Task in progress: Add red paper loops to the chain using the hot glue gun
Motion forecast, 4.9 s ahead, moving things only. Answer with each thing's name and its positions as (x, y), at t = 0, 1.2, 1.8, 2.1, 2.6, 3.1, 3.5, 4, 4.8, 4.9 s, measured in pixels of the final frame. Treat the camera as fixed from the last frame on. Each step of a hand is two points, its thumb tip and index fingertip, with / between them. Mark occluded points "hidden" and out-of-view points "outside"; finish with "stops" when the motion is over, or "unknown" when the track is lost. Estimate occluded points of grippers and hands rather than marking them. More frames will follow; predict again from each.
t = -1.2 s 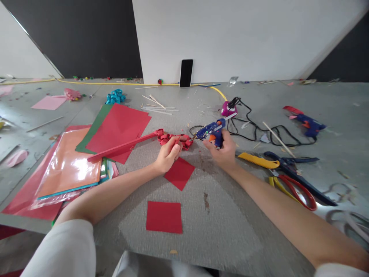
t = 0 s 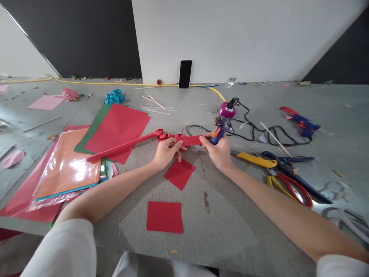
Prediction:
blue hot glue gun: (220, 129) (203, 135) (202, 135) (202, 135) (202, 134) (204, 133) (206, 132) (209, 131) (213, 129) (214, 129)
short red paper strip: (191, 141) (189, 140) (188, 140) (188, 140) (188, 140) (185, 138) (181, 136) (180, 135) stops
left hand: (185, 141)/(180, 147) (181, 138)/(179, 148) (181, 138)/(180, 148) (180, 138)/(180, 148) (180, 138)/(179, 148) (179, 136)/(178, 146) (178, 136)/(177, 146) (176, 134)/(177, 145) stops
right hand: (199, 136)/(204, 139) (196, 143)/(204, 143) (196, 144)/(203, 144) (196, 143)/(203, 144) (198, 143)/(204, 145) (200, 142)/(204, 142) (201, 141)/(206, 142) (204, 140)/(208, 142) (208, 138)/(210, 140) (208, 138)/(211, 139)

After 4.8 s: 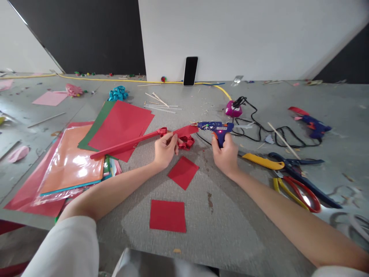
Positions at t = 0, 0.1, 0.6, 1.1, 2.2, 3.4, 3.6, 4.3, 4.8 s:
short red paper strip: (185, 132) (185, 131) (184, 130) (185, 130) (184, 129) (185, 127) (188, 129) (204, 142) (205, 143)
left hand: (179, 132)/(180, 143) (178, 132)/(180, 143) (177, 131)/(179, 142) (178, 132)/(179, 142) (177, 131)/(177, 141) (176, 131)/(179, 140) (179, 131)/(181, 141) (193, 143)/(191, 153) (195, 147)/(191, 151)
right hand: (212, 138)/(215, 139) (213, 138)/(215, 139) (215, 136)/(218, 139) (209, 135)/(219, 140) (214, 136)/(220, 139) (211, 132)/(219, 130) (214, 132)/(226, 125) (199, 150)/(201, 140) (201, 147)/(201, 141)

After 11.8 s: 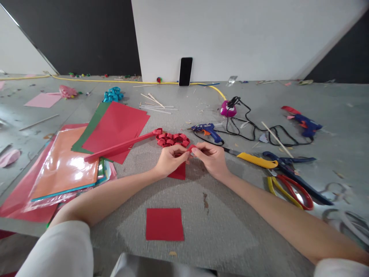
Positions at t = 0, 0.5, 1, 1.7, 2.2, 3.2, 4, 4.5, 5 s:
short red paper strip: (190, 148) (189, 156) (189, 159) (189, 160) (190, 160) (191, 159) (183, 144) (193, 151) (193, 153)
left hand: (193, 152)/(189, 155) (194, 154)/(192, 157) (191, 152)/(189, 154) (192, 153)/(189, 155) (191, 153)/(190, 156) (191, 156)/(190, 159) (184, 145)/(182, 148) (192, 153)/(188, 157) (194, 158)/(193, 164)
right hand: (192, 148)/(192, 152) (191, 150)/(193, 154) (191, 150)/(192, 153) (191, 149)/(190, 150) (191, 148)/(190, 150) (198, 141)/(198, 144) (192, 147)/(192, 151) (198, 148)/(196, 144) (195, 149)/(195, 152)

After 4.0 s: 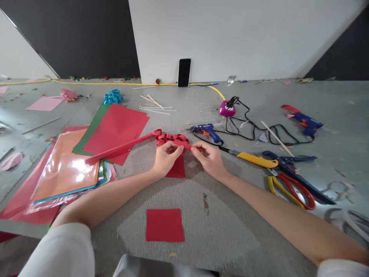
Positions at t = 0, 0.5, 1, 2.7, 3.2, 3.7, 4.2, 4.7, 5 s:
blue hot glue gun: (206, 129) (206, 129) (206, 129) (217, 124) (218, 128) (218, 126) (218, 125) (217, 129) (216, 130)
short red paper strip: (182, 145) (192, 151) (192, 153) (178, 148) (192, 170) (188, 186) (192, 176) (180, 149) (183, 146)
left hand: (184, 146)/(182, 149) (191, 154)/(187, 157) (193, 158)/(192, 164) (177, 141)/(182, 151) (184, 146)/(184, 152) (199, 199)/(195, 188) (200, 184)/(192, 180) (189, 149)/(188, 153) (187, 148)/(189, 155)
right hand: (191, 147)/(191, 151) (196, 149)/(195, 145) (194, 150)/(194, 153) (205, 133)/(212, 133) (207, 136)/(215, 135) (206, 135)/(214, 133) (207, 134)/(214, 133) (203, 137)/(213, 137) (205, 138)/(213, 138)

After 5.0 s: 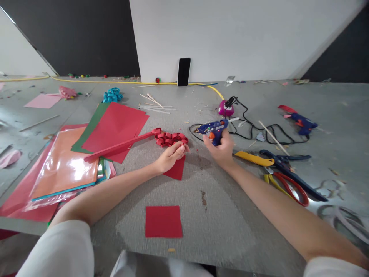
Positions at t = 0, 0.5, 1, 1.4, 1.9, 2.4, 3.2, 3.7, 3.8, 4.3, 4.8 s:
blue hot glue gun: (215, 129) (212, 128) (210, 128) (207, 129) (207, 129) (207, 129) (208, 129) stops
left hand: (186, 146)/(188, 153) (185, 144)/(184, 147) (184, 143)/(185, 146) (185, 144)/(186, 147) (185, 145)/(188, 148) (186, 145)/(189, 148) (186, 146)/(189, 148) (186, 146)/(190, 148) (186, 146)/(190, 148) (186, 145)/(189, 146) (184, 143)/(184, 146)

